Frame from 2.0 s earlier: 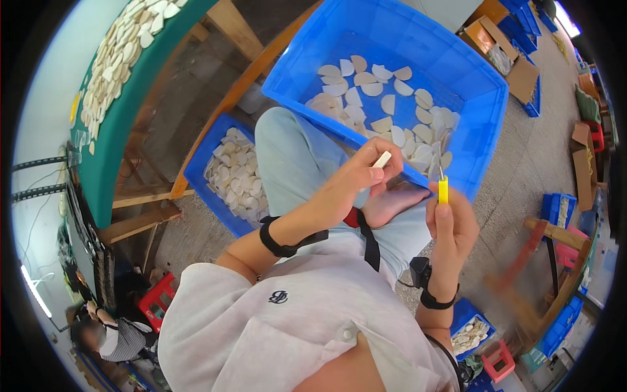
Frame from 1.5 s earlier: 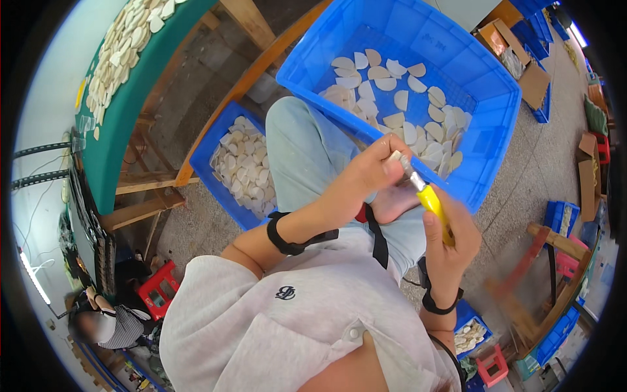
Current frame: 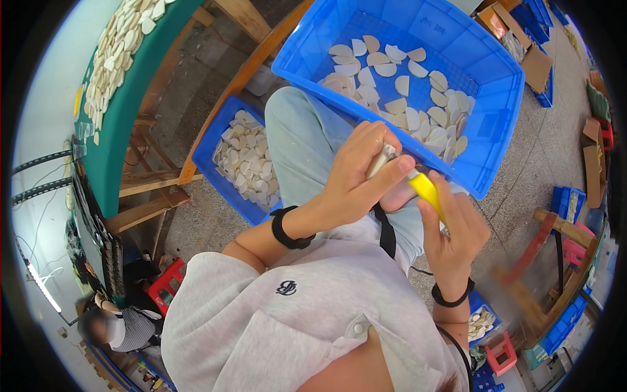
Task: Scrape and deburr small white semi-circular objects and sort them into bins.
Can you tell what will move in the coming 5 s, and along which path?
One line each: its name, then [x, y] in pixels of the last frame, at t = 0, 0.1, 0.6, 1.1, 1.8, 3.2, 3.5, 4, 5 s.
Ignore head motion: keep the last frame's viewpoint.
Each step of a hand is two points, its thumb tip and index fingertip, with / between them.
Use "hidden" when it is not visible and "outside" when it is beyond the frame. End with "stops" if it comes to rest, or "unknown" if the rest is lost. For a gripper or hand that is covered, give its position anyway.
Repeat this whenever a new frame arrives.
yellow-handled scraper knife: [422, 186] [423, 183] [447, 179] [419, 185] [418, 184] [420, 185] [444, 178] [437, 182] [422, 190]
white semicircular piece: [380, 162] [379, 161] [367, 156] [390, 141] [381, 145] [385, 146] [384, 153] [374, 161] [381, 158]
left hand: [408, 163]/[394, 163] [409, 161]/[394, 162] [364, 116]/[385, 152] [395, 155]/[406, 144] [399, 155]/[394, 146] [400, 163]/[398, 138] [394, 167]/[400, 165] [332, 104]/[399, 142] [403, 168]/[400, 154]
right hand: [418, 203]/[435, 173] [419, 199]/[437, 171] [443, 191]/[456, 168] [418, 202]/[431, 172] [414, 202]/[432, 170] [416, 202]/[433, 173] [434, 192]/[449, 167] [436, 196]/[447, 171] [417, 208]/[433, 179]

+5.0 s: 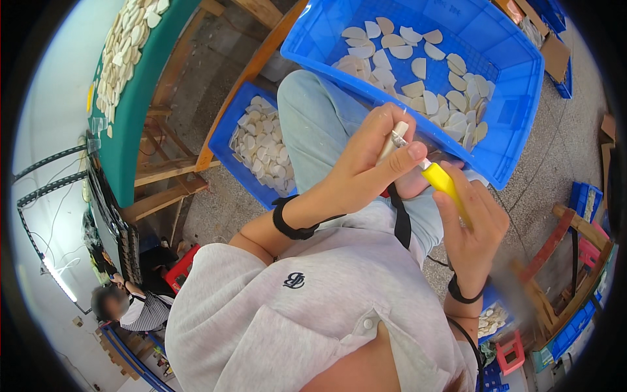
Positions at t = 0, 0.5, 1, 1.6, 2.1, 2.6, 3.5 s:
yellow-handled scraper knife: [437, 176] [467, 162] [474, 165] [461, 161] [464, 148] [452, 130] [512, 172]
white semicircular piece: [393, 141] [381, 143] [370, 141] [369, 134] [351, 112] hidden hidden
left hand: [417, 152]/[413, 137] [386, 117]/[400, 148] [376, 95]/[370, 138] [353, 102]/[400, 122] [323, 80]/[385, 78] [102, 78]/[125, 58] [444, 80]/[452, 77]
right hand: [432, 195]/[450, 165] [455, 175]/[473, 153] [468, 177]/[479, 161] [456, 175]/[466, 154] [462, 166]/[467, 150] [452, 143]/[457, 126] [509, 186]/[514, 176]

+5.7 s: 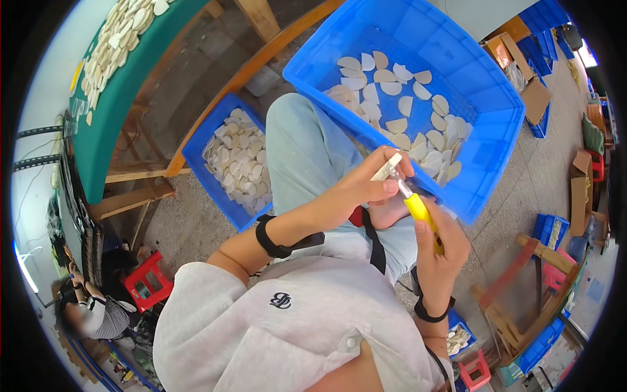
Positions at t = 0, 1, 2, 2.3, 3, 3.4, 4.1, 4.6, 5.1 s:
yellow-handled scraper knife: [416, 207] [415, 203] [415, 202] [408, 209] [441, 196] [426, 202] [406, 208] [426, 197] [431, 198]
white semicircular piece: [386, 168] [370, 177] [366, 177] [369, 177] [360, 170] [358, 170] [368, 173] [362, 176] [355, 175]
left hand: [395, 185]/[408, 172] [394, 183]/[386, 179] [392, 182]/[380, 180] [393, 183]/[381, 179] [353, 136]/[372, 174] [352, 124]/[370, 169] [386, 183]/[383, 171] [367, 152]/[380, 176] [359, 133]/[366, 176]
right hand: [419, 220]/[428, 198] [410, 218]/[425, 194] [409, 219]/[424, 195] [408, 224]/[420, 199] [439, 209]/[450, 191] [427, 214]/[436, 195] [405, 225]/[418, 199] [421, 212]/[435, 190] [430, 211]/[440, 194]

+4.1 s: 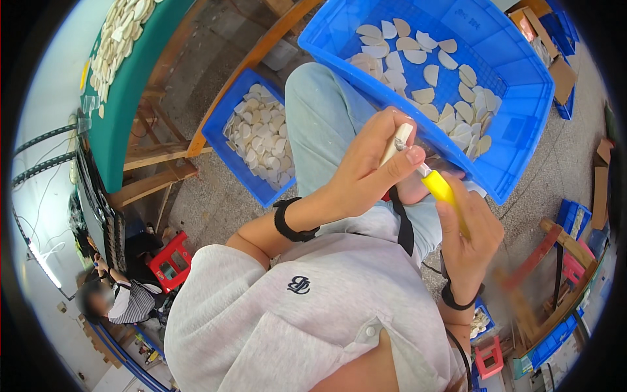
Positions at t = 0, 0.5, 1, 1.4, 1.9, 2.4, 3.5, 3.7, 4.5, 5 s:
yellow-handled scraper knife: [437, 184] [459, 173] [464, 174] [440, 180] [436, 179] [468, 173] [435, 181] [451, 175] [463, 170] [432, 170]
white semicircular piece: [396, 144] [390, 147] [381, 146] [402, 128] [391, 147] [385, 146] [390, 147] [400, 138] [369, 139] [370, 134]
left hand: [417, 156]/[412, 142] [395, 121]/[409, 147] [385, 99]/[394, 147] [405, 128]/[415, 142] [411, 150]/[408, 142] [379, 102]/[396, 149] [409, 151]/[408, 143] [408, 133]/[412, 150] [371, 103]/[375, 140] [387, 147]/[389, 134]
right hand: [436, 203]/[450, 174] [453, 189]/[468, 166] [462, 189]/[473, 170] [442, 195]/[455, 171] [437, 198]/[450, 173] [467, 187]/[477, 168] [436, 199]/[449, 175] [443, 193]/[457, 169] [466, 186]/[470, 165] [442, 183]/[445, 160]

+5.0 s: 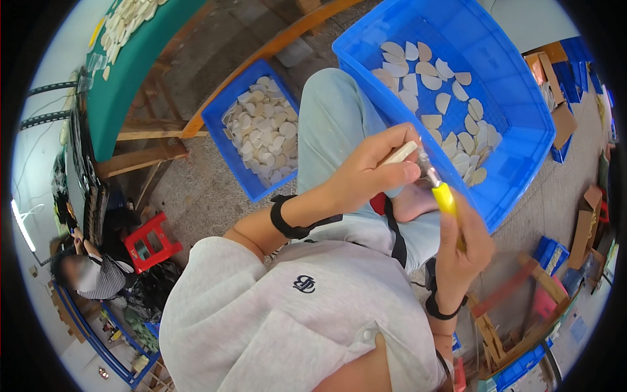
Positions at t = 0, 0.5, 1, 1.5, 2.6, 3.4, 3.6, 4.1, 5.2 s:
yellow-handled scraper knife: [444, 197] [433, 201] [434, 198] [435, 196] [451, 202] [440, 202] [457, 197] [481, 204] [437, 203]
white semicircular piece: [400, 155] [396, 169] [393, 171] [395, 170] hidden [398, 174] [401, 169] [394, 165] [401, 175]
left hand: [417, 171]/[414, 158] [418, 181]/[411, 170] [418, 179]/[407, 175] [429, 175]/[412, 178] [416, 144]/[418, 171] [431, 181]/[413, 180] [426, 179]/[418, 178] [408, 121]/[397, 168] [433, 183]/[420, 175]
right hand: [451, 210]/[457, 190] [430, 216]/[446, 192] [430, 215]/[451, 190] [430, 212]/[451, 188] [450, 216]/[468, 193] [434, 220]/[455, 195] [445, 213]/[464, 192] [478, 218]/[490, 200] [432, 220]/[451, 196]

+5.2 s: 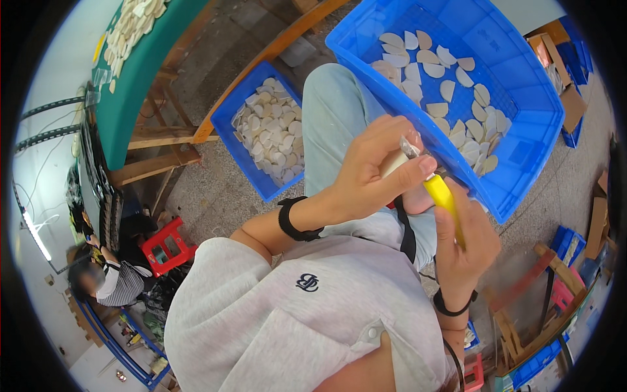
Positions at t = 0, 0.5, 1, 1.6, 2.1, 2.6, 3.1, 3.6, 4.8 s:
yellow-handled scraper knife: [438, 190] [440, 185] [470, 188] [477, 176] [473, 166] [504, 191] [476, 168] [534, 191] [525, 168]
white semicircular piece: [396, 163] [390, 162] [383, 151] [335, 90] hidden hidden hidden hidden hidden
large blue plastic bin: [448, 83] [448, 83] [448, 83] [448, 83] [448, 83] [448, 83] [465, 78] [470, 78] [481, 35]
left hand: [429, 168]/[417, 161] [424, 162]/[400, 163] [387, 108]/[389, 153] [330, 70]/[354, 71] outside [436, 119]/[439, 106] [420, 125]/[409, 124] [367, 20]/[350, 0] outside
right hand: [434, 208]/[452, 182] [432, 204]/[451, 178] [465, 204]/[478, 183] [478, 192]/[483, 179] [474, 179]/[479, 168] [498, 196]/[505, 193] [471, 176]/[478, 175] [529, 188]/[527, 191] [520, 157]/[517, 159]

